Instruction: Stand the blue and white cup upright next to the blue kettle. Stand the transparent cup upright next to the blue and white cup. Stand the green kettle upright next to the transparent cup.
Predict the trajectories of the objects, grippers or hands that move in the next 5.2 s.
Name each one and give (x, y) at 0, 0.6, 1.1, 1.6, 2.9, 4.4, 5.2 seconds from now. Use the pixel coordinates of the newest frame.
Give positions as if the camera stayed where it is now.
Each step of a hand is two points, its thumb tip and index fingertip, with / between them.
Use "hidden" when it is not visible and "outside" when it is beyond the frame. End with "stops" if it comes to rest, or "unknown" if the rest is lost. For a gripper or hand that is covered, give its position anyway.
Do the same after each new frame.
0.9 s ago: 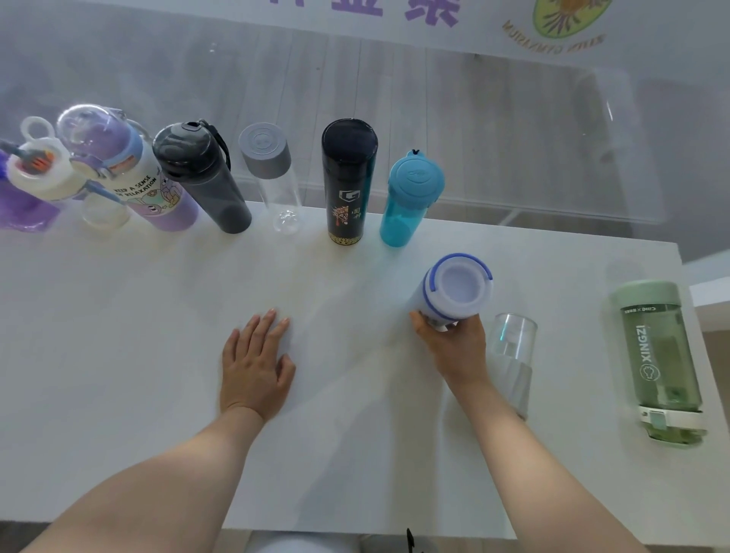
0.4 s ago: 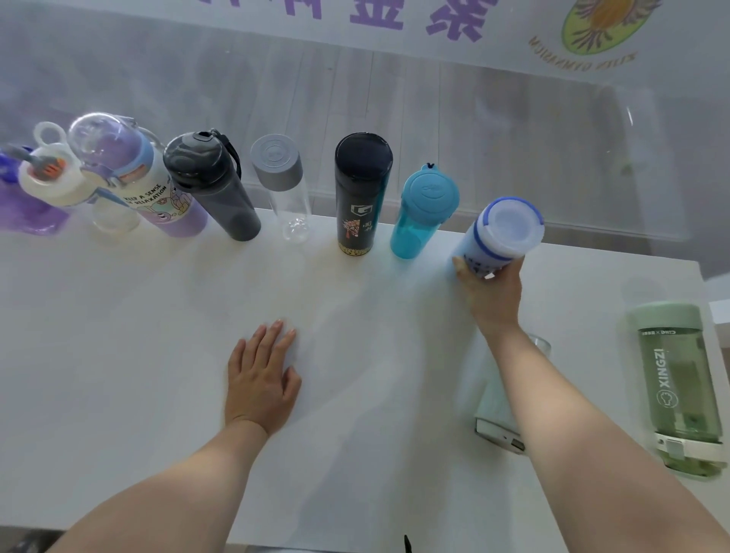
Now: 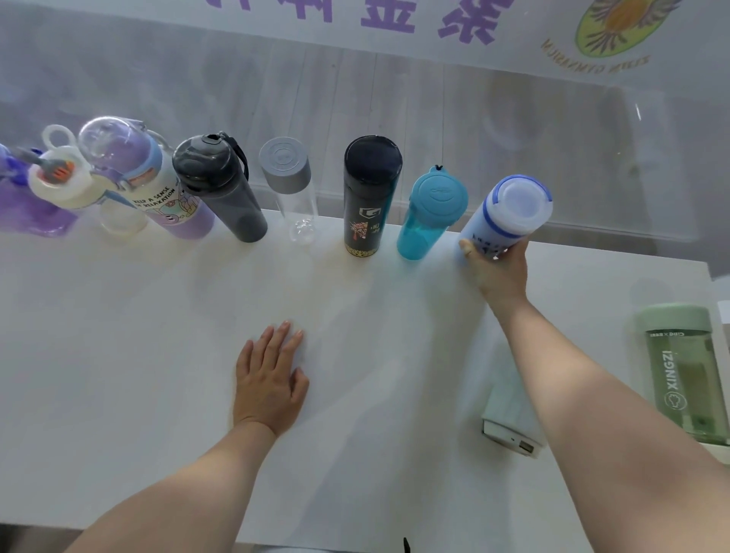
transparent cup with cream sleeve and lid: (513, 408) (513, 408) (561, 425) (638, 437) (620, 305) (575, 238) (575, 238)
green water bottle: (687, 385) (687, 385) (687, 385) (687, 385) (687, 385) (687, 385) (637, 397)
left hand: (295, 371)/(296, 337) (294, 374)/(295, 336) (393, 419)/(400, 378) (569, 450)/(560, 397) (531, 342)/(507, 314) (517, 410)/(511, 360) (660, 484)/(611, 408)
right hand: (463, 240)/(500, 223) (537, 382)/(511, 354) (575, 461)/(537, 392) (572, 441)/(597, 374) (584, 330)/(617, 282) (700, 384)/(724, 344) (646, 428)/(702, 394)

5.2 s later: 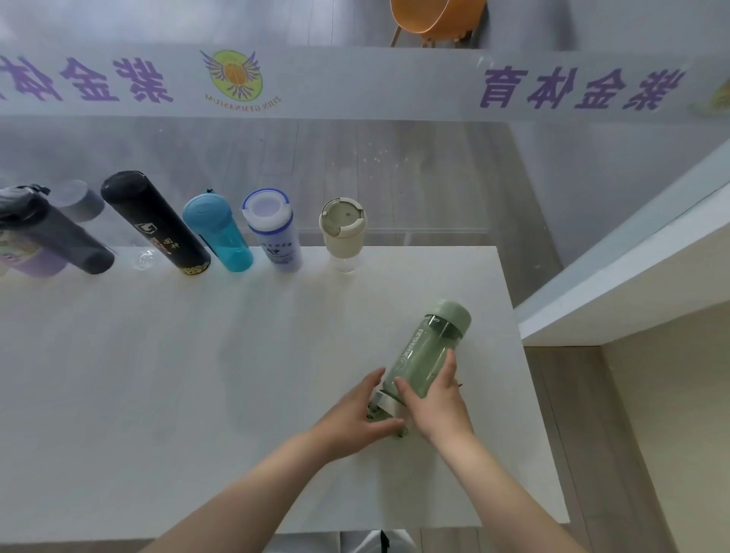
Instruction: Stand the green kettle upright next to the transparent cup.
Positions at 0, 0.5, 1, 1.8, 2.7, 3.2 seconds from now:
green water bottle: (421, 360) (388, 379) (335, 406) (401, 378) (434, 255) (427, 226)
left hand: (403, 423)/(383, 369) (359, 420)/(354, 373) (297, 457)/(291, 390) (375, 401)/(412, 355) (314, 391)/(286, 334) (313, 392)/(285, 334)
right hand: (397, 377)/(451, 344) (413, 411)/(401, 354) (336, 433)/(357, 379) (378, 428)/(394, 371) (402, 279)/(444, 253) (397, 247)/(437, 221)

